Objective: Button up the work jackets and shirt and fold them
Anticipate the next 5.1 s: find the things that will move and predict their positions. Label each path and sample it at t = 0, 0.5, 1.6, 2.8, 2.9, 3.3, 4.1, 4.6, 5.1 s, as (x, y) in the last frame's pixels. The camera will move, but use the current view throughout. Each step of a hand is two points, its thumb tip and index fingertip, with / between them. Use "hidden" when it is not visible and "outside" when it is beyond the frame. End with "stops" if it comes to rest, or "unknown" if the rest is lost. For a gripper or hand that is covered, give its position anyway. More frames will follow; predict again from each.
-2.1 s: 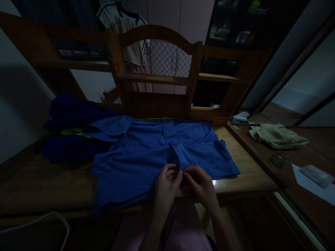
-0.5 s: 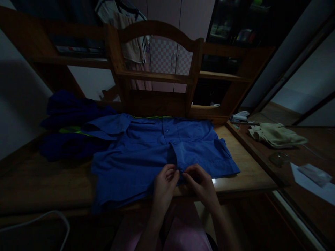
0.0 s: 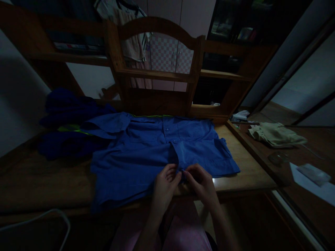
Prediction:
left hand: (182, 172)/(179, 167) (181, 174)/(181, 169) (183, 174)/(183, 172) stops

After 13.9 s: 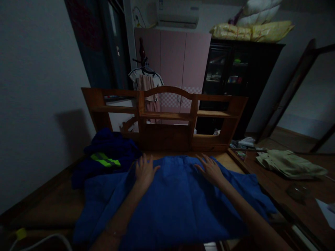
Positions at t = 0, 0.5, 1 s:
left hand: (164, 167)/(158, 158) (130, 162)/(130, 162) (132, 162)/(131, 161)
right hand: (197, 170)/(196, 160) (213, 157)/(216, 158) (205, 158)/(208, 154)

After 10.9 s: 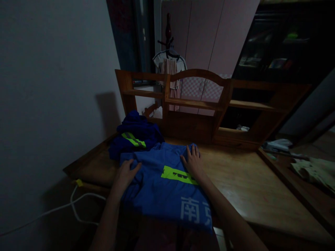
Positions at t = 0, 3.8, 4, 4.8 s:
blue work shirt with reflective stripe: (165, 184) (281, 191) (277, 190) (266, 184)
left hand: (141, 162)/(137, 163) (264, 212)/(261, 210) (271, 193)/(261, 194) (237, 145)/(228, 153)

